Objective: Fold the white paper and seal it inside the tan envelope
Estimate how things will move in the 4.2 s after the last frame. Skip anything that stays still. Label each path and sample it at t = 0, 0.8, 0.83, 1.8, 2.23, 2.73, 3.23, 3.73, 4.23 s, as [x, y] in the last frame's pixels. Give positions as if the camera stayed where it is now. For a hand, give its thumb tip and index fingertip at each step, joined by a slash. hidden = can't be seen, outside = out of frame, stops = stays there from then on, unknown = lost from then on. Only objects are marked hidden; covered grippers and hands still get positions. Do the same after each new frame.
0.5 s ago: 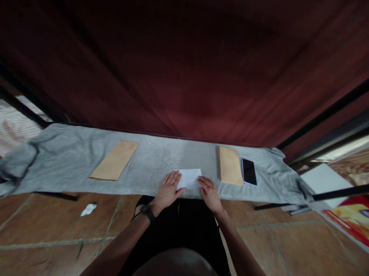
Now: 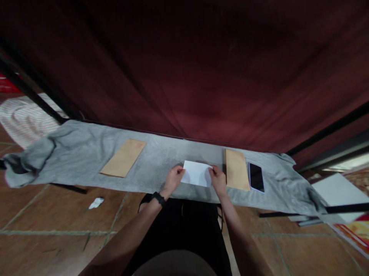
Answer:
tan envelope: [124, 157] [124, 157] [124, 157] [124, 157] [125, 156] [125, 158] [117, 150] [155, 167] [169, 176]
left hand: [183, 171]/[184, 174] [189, 178]/[195, 172] [190, 179]/[196, 172] [190, 181]/[194, 174] [127, 164]/[113, 158] [122, 165]/[117, 159] [114, 154]/[113, 153] [163, 177]/[159, 174] [175, 187]/[173, 186]
right hand: [210, 169]/[208, 168] [194, 180]/[193, 171] [195, 180]/[193, 171] [200, 182]/[204, 172] [199, 183]/[203, 172] [198, 184]/[204, 173] [199, 183]/[204, 173] [184, 171]/[182, 167] [186, 182]/[184, 181]

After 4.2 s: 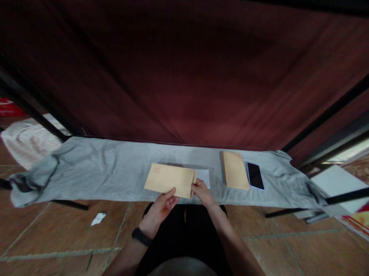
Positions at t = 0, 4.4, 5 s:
tan envelope: [170, 180] [185, 198] [171, 181]
left hand: [176, 191]/[174, 190] [181, 205]/[194, 187] [171, 191]/[174, 169]

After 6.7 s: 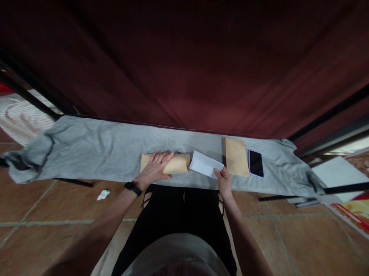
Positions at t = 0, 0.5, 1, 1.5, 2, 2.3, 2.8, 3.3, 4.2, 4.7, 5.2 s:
folded white paper: [206, 165] [204, 169] [206, 164] [205, 168] [203, 161] [200, 160] [201, 159] [205, 157] hidden hidden hidden
tan envelope: [167, 163] [167, 163] [169, 162] [171, 162] [180, 161] [180, 160] [180, 160] [185, 156] [182, 155] [188, 152] [188, 152]
left hand: [170, 176]/[173, 154] [172, 176]/[175, 153] [173, 174]/[175, 151] [175, 173]/[178, 152] [182, 172]/[186, 152] [183, 171]/[185, 150] [182, 172]/[186, 152] [170, 162]/[170, 159] [183, 163]/[182, 160] [186, 159]/[185, 155] [182, 156]/[179, 149]
right hand: [216, 170]/[215, 167] [215, 169]/[214, 171] [216, 168]/[216, 171] [213, 170]/[212, 172] [200, 164]/[197, 169] [203, 163]/[198, 162] [201, 164]/[197, 165] [203, 161]/[198, 165] [196, 167]/[193, 168] [200, 168]/[197, 169] [202, 169]/[198, 163]

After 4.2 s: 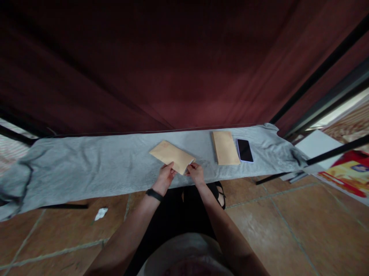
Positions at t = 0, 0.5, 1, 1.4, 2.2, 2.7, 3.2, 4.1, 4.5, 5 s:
tan envelope: [172, 156] [178, 152] [178, 152] [176, 153] [175, 154] [174, 154] [176, 156] stops
left hand: [174, 164]/[173, 162] [177, 160]/[175, 156] [173, 157]/[169, 152] [175, 153]/[171, 146] [183, 155]/[184, 148] [184, 172]/[187, 164] [185, 176]/[188, 168] [184, 183]/[187, 173] [183, 185]/[186, 170] [182, 184]/[186, 169]
right hand: [188, 166]/[185, 167] [192, 166]/[190, 167] [194, 167]/[189, 161] [190, 168]/[185, 164] [188, 170]/[184, 165] [191, 169]/[186, 165] [190, 161]/[190, 159] [179, 166]/[175, 164] [176, 158]/[171, 153] [175, 151]/[172, 144]

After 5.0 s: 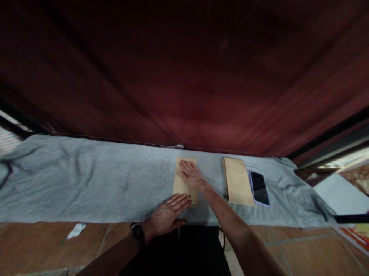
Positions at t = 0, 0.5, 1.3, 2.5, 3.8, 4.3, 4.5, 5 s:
left hand: [185, 224]/[193, 204] [184, 225]/[189, 208] [190, 192]/[192, 181] [180, 210]/[186, 202] [185, 210]/[189, 204] [191, 172]/[192, 164] [192, 172]/[194, 165] [193, 193]/[199, 185]
right hand: [182, 174]/[180, 164] [183, 205]/[177, 194] [193, 215]/[190, 200] [192, 210]/[190, 207] [192, 213]/[186, 204] stops

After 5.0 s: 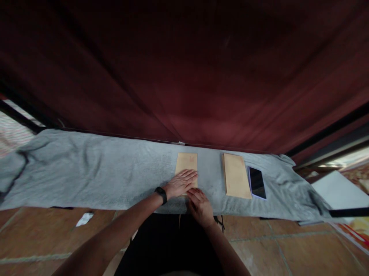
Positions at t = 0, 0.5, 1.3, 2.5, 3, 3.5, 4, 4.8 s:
left hand: [193, 185]/[199, 177] [179, 198]/[184, 191] [178, 198]/[182, 196] [180, 194]/[180, 193] [180, 194]/[179, 195] [180, 193]/[178, 195] [180, 193]/[180, 194] [190, 180]/[191, 170]
right hand: [191, 201]/[185, 193] [190, 199]/[186, 194] [192, 199]/[190, 197] [191, 193]/[191, 193] [178, 181]/[175, 175] [186, 166]/[187, 158] [189, 185]/[184, 178] [193, 196]/[188, 194]

